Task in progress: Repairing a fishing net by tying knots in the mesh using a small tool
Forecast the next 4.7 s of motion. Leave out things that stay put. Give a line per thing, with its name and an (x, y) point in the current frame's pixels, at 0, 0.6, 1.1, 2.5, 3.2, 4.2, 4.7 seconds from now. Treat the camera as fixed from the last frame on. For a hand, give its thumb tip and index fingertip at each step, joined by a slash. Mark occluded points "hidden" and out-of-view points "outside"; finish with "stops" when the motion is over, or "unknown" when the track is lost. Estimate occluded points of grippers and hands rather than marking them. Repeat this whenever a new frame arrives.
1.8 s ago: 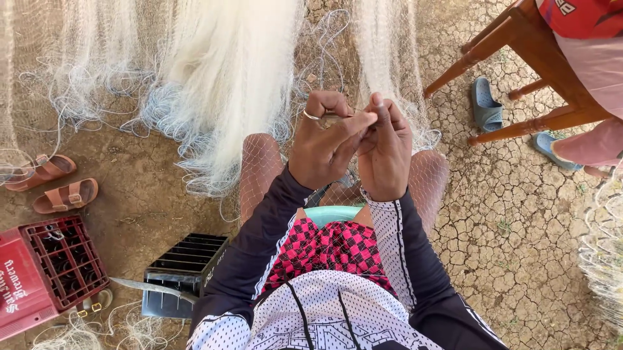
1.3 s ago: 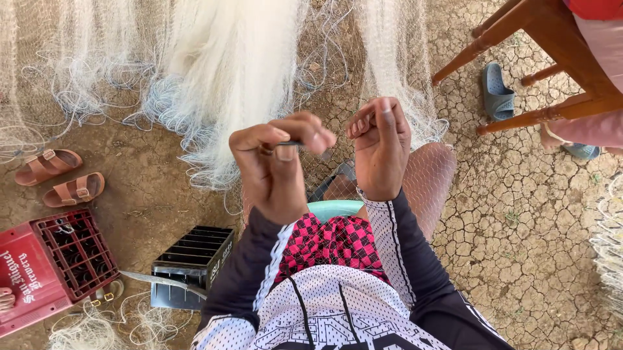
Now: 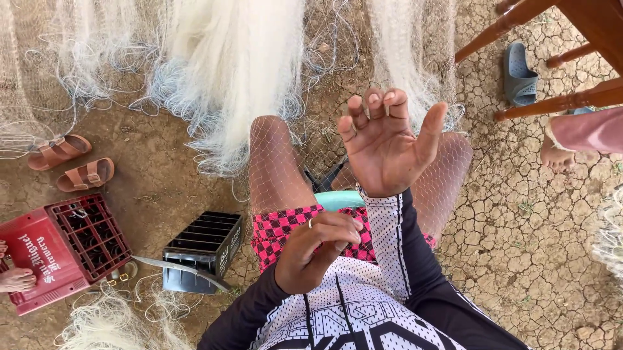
small dark netting needle: hidden (324, 65) (327, 74) (368, 129) (346, 208) hidden hidden
white nylon fishing net: (404, 74) (399, 73) (409, 76) (417, 77) (390, 78) (407, 76) (419, 76)
left hand: (343, 240)/(355, 240) (341, 69)/(339, 66) (326, 81)/(343, 79) (381, 130)/(364, 149) (379, 213)/(388, 210) (352, 144)/(358, 134) (324, 153)/(333, 146)
right hand: (442, 110)/(396, 103) (433, 109)/(385, 112) (438, 106)/(394, 110) (432, 108)/(386, 118) (409, 112)/(377, 110) (416, 96)/(375, 100) (414, 94)/(372, 107)

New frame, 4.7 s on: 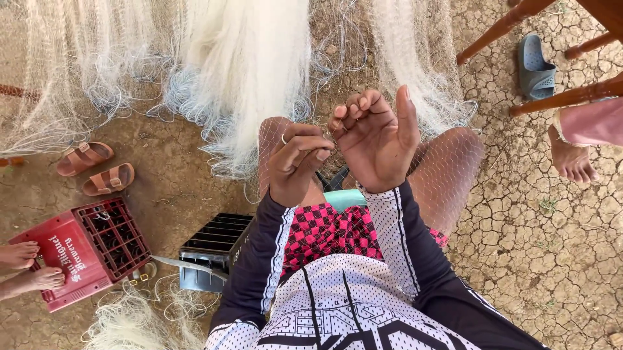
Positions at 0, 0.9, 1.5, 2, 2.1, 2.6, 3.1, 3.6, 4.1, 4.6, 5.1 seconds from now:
white nylon fishing net: (413, 74) (404, 77) (389, 79) (379, 81) (380, 81) (379, 81) (378, 82) (377, 79) (374, 77) (374, 70) (379, 65)
left hand: (321, 151)/(329, 144) (305, 222)/(325, 217) (314, 232)/(330, 224) (318, 235)/(333, 228) (318, 234)/(332, 228) (320, 236)/(332, 231) (331, 244)/(345, 242) (328, 248)/(346, 244) (306, 144)/(318, 150) (333, 101)/(337, 98) (336, 103)/(355, 87)
right hand: (409, 92)/(367, 106) (412, 99)/(364, 114) (416, 113)/(366, 118) (416, 125)/(364, 128) (416, 127)/(365, 130) (417, 126)/(366, 129) (360, 136)/(366, 125) (354, 136)/(364, 131) (361, 117)/(370, 111) (373, 101)/(375, 98) (363, 102)/(363, 92)

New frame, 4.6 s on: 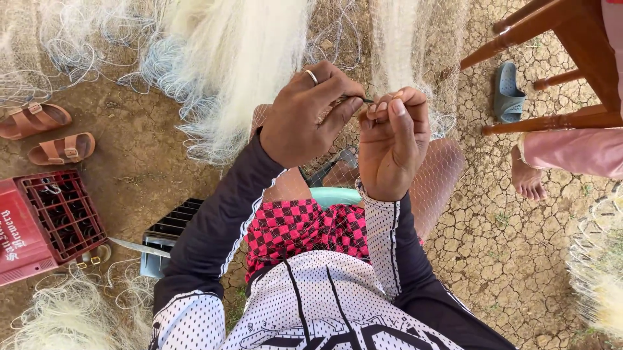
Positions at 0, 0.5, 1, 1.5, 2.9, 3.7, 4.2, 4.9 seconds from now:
small dark netting needle: (358, 98) (372, 100) (348, 83) hidden hidden (367, 99) (371, 102) hidden
white nylon fishing net: (402, 75) (408, 71) (412, 70) (412, 71) (410, 75) (410, 66) (416, 69) (419, 77)
left hand: (357, 99)/(361, 97) (360, 102)/(386, 88) (338, 84)/(346, 74) (318, 71)/(325, 58) (351, 177)/(363, 182) (355, 98)/(372, 94) (373, 112)/(385, 87) (299, 188)/(310, 181)
right hand: (395, 106)/(398, 103) (383, 105)/(384, 94) (380, 100)/(383, 101) (387, 100)/(392, 100) (370, 110)/(379, 107) (395, 92)/(401, 89) (387, 97)/(391, 95) (406, 103)/(405, 98)

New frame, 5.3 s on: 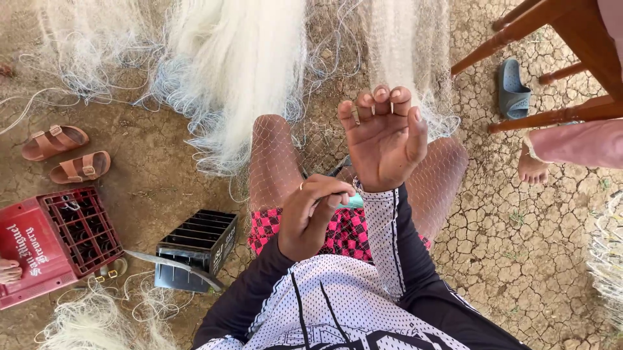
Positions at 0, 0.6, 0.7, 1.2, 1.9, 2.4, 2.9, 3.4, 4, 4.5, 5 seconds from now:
small dark netting needle: hidden hidden hidden (325, 201) (299, 131) (358, 71) (362, 87) (371, 201) (343, 98) hidden hidden
white nylon fishing net: (403, 74) (406, 79) (404, 79) (396, 80) (411, 78) (408, 74) (412, 74) (391, 73) (391, 69) (399, 68) (400, 65)
left hand: (336, 200)/(347, 187) (339, 200)/(351, 189) (335, 203)/(347, 191) (334, 212)/(345, 206) (301, 134)/(308, 131) (341, 68)/(351, 66) (367, 97)/(377, 91) (394, 206)/(403, 206) (334, 102)/(349, 85) (346, 115)/(362, 104) (312, 133)/(324, 127)
right hand: (416, 111)/(396, 97) (362, 109)/(351, 96) (370, 110)/(364, 98) (408, 116)/(388, 116) (404, 100)/(397, 104) (395, 102)/(396, 108) (398, 102)/(390, 109) (384, 104)/(364, 110) (391, 98)/(369, 102) (393, 90)/(370, 92) (392, 86)/(367, 94)

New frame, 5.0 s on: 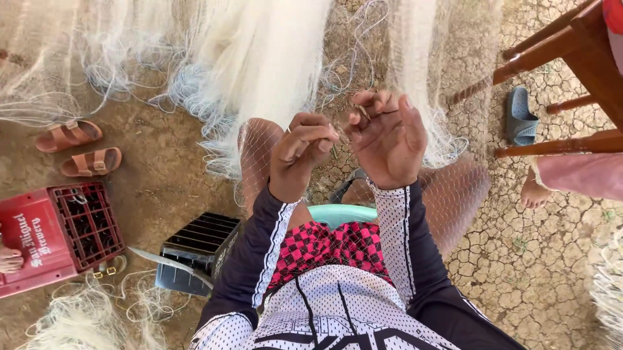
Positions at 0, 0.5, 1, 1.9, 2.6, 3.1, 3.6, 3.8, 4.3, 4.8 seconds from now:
white nylon fishing net: (417, 82) (398, 82) (410, 90) (408, 94) (410, 94) (417, 98) (416, 100) (418, 99) (421, 98) (428, 98)
left hand: (328, 144)/(339, 139) (313, 140)/(324, 137) (274, 132)/(286, 123) (295, 224)/(309, 222) (309, 239)/(323, 236) (308, 244)/(318, 241) (311, 252)/(319, 248) (311, 254)/(319, 250) (315, 260)/(323, 256) (345, 297)/(363, 302)
right hand: (407, 101)/(382, 107) (397, 113)/(389, 127) (421, 130)/(391, 146) (422, 137)/(385, 141) (434, 135)/(394, 133) (422, 139)/(387, 141) (415, 143)/(382, 144) (413, 145)/(381, 146) (414, 145)/(383, 149) (363, 156)/(375, 148)

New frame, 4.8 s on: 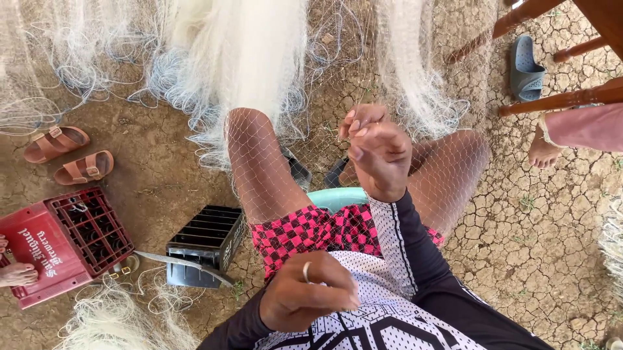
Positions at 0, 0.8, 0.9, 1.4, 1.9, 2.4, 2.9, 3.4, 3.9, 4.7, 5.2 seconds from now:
small dark netting needle: hidden (373, 102) (377, 107) (376, 110) (383, 111) (349, 114) (260, 107) (195, 109) (299, 100) (386, 93) (378, 95)
white nylon fishing net: (417, 80) (412, 73) (413, 73) (417, 73) (425, 74) (430, 78) (434, 80) (436, 82) (436, 84) (395, 72) (392, 69)
left hand: (340, 300)/(358, 303) (366, 102)/(367, 97) (368, 106)/(370, 101) (367, 115)/(386, 88) (358, 105)/(378, 90) (343, 117)/(348, 112) (245, 110)/(240, 88) (168, 102)/(162, 93) (360, 316)/(374, 327) (379, 93)/(378, 86) (379, 99)/(378, 84)
right hand: (351, 147)/(362, 140) (408, 123)/(396, 129) (408, 120)/(397, 127) (392, 120)/(383, 126) (389, 122)/(380, 122) (392, 118)/(390, 121) (394, 115)/(388, 117) (392, 115)/(390, 116) (384, 131)/(379, 135) (422, 105)/(414, 109) (417, 101)/(413, 97)

